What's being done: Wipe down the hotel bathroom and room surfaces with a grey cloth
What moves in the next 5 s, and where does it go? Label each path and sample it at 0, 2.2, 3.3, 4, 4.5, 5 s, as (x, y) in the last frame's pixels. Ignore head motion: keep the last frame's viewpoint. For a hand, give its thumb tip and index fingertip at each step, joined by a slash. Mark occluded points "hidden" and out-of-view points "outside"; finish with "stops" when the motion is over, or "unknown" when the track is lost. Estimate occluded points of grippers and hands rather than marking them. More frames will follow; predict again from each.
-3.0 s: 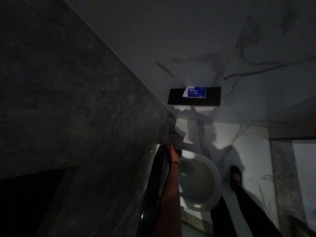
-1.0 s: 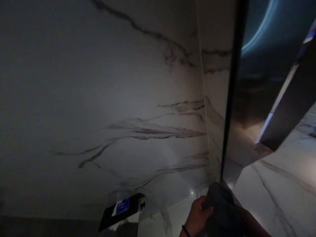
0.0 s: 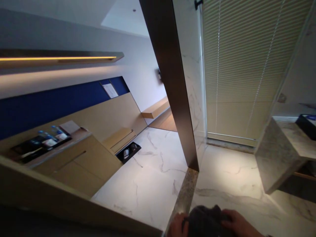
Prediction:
grey cloth: (206, 221) (82, 142) (70, 148) (17, 180) (27, 166) (20, 174)
left hand: (183, 215)/(186, 212) (67, 150)/(68, 153) (78, 144)/(78, 141) outside (43, 158)/(45, 156) (17, 175)/(20, 174)

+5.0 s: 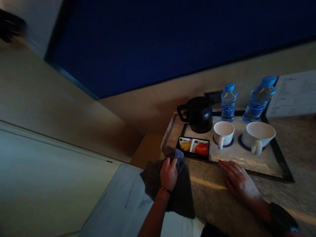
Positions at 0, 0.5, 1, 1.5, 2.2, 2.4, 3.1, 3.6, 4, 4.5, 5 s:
grey cloth: (174, 184) (165, 166) (162, 173) (162, 173) (167, 170) (157, 145) (165, 140) (168, 140) (170, 141) (171, 136) (181, 134)
yellow tea packet: (186, 145) (186, 145) (185, 147) (176, 150) (197, 183) stops
red tea packet: (201, 147) (201, 147) (201, 147) (201, 147) (201, 147) (201, 147) (201, 147) (198, 150) (197, 143) (202, 171) (208, 169)
left hand: (172, 165)/(176, 158) (156, 147)/(157, 140) (180, 144)/(183, 139) (169, 144)/(169, 145) (165, 146)/(167, 146) (149, 133)/(151, 131) (184, 161)/(187, 152) (186, 157)/(185, 154) (170, 145)/(182, 141) (190, 148)/(193, 149) (200, 153)/(198, 153)
right hand: (226, 175)/(219, 165) (202, 147)/(199, 142) (199, 146)/(199, 141) (202, 146)/(201, 143) (202, 143)/(202, 142) (202, 145)/(201, 144) (200, 144)/(199, 141) (204, 144)/(203, 146) (200, 139)/(200, 141) (206, 160)/(202, 162) (213, 163)/(205, 155)

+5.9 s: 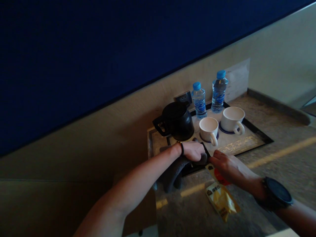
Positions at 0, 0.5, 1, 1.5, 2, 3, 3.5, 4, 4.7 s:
grey cloth: (175, 168) (135, 186) (129, 198) (129, 198) (129, 198) (129, 198) (150, 180) (163, 141) (222, 127)
yellow tea packet: (222, 201) (222, 201) (222, 201) (221, 195) (177, 163) (184, 163) (181, 163) stops
red tea packet: (220, 175) (213, 158) (195, 158) (197, 157) (195, 154) (197, 158) stops
white mug: (208, 130) (208, 130) (208, 130) (208, 130) (208, 130) (208, 130) (207, 129) (214, 125) (276, 117)
left hand: (197, 158)/(199, 161) (143, 160)/(150, 154) (182, 179)/(181, 173) (216, 201)/(219, 190) (171, 173)/(176, 159) (178, 166)/(180, 161) (159, 184)/(163, 164) (159, 141)/(171, 132) (213, 135)/(220, 139)
right hand: (217, 162)/(212, 167) (211, 142)/(205, 139) (192, 147)/(188, 147) (198, 147)/(192, 144) (196, 148)/(189, 144) (197, 150)/(190, 149) (211, 142)/(214, 141) (225, 128)/(221, 136) (305, 141)/(288, 142)

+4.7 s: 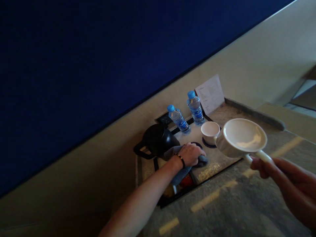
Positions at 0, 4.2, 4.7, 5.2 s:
white mug: (240, 139) hidden (192, 151) (192, 151)

